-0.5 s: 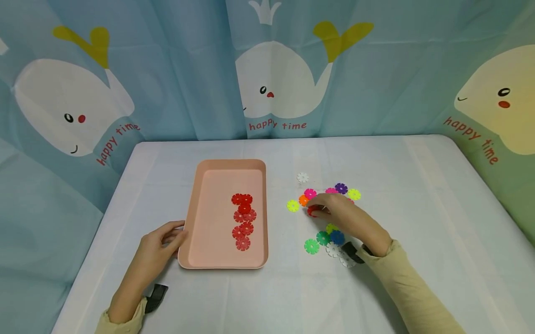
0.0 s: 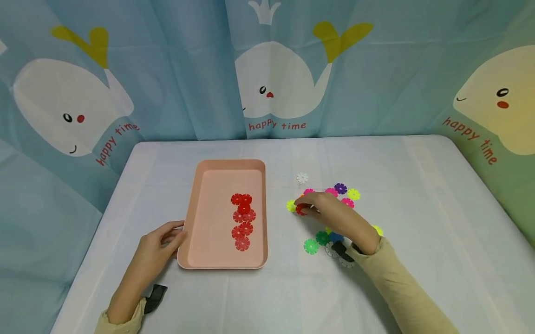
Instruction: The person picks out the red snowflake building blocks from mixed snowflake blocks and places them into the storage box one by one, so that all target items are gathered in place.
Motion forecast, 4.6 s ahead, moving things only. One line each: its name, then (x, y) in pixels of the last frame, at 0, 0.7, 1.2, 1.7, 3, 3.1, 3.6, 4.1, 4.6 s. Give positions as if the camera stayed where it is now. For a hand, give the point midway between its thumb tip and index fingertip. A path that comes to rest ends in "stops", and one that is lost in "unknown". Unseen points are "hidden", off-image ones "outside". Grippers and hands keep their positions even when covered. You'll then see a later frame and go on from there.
red snowflake block: (301, 210) (287, 205) (277, 201) (271, 197) (254, 190) (253, 190) (248, 189) (245, 189) (244, 192)
right hand: (310, 214) (294, 209) (285, 205) (279, 201) (263, 192) (262, 192) (257, 190) (253, 191) (252, 193)

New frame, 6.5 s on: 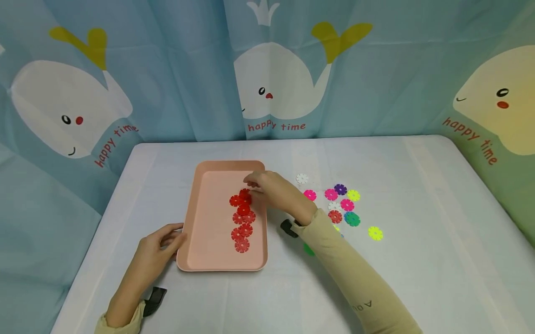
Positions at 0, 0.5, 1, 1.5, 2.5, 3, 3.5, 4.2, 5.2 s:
right hand: (258, 189) (267, 192) (278, 194) (296, 194) (323, 201) (333, 206) (340, 213) (342, 220) (344, 219)

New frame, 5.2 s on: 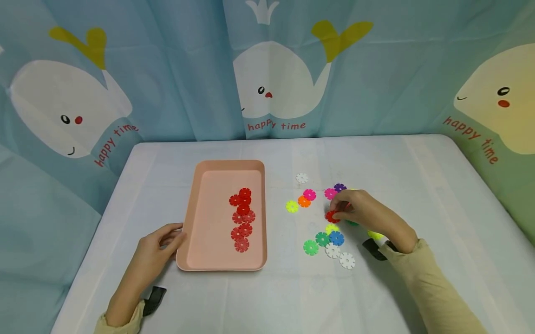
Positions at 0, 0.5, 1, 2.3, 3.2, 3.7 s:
red snowflake block: (333, 216) (322, 215) (304, 214) (259, 212) (241, 222) (241, 227)
right hand: (344, 218) (333, 217) (315, 216) (270, 212) (251, 221) (249, 222)

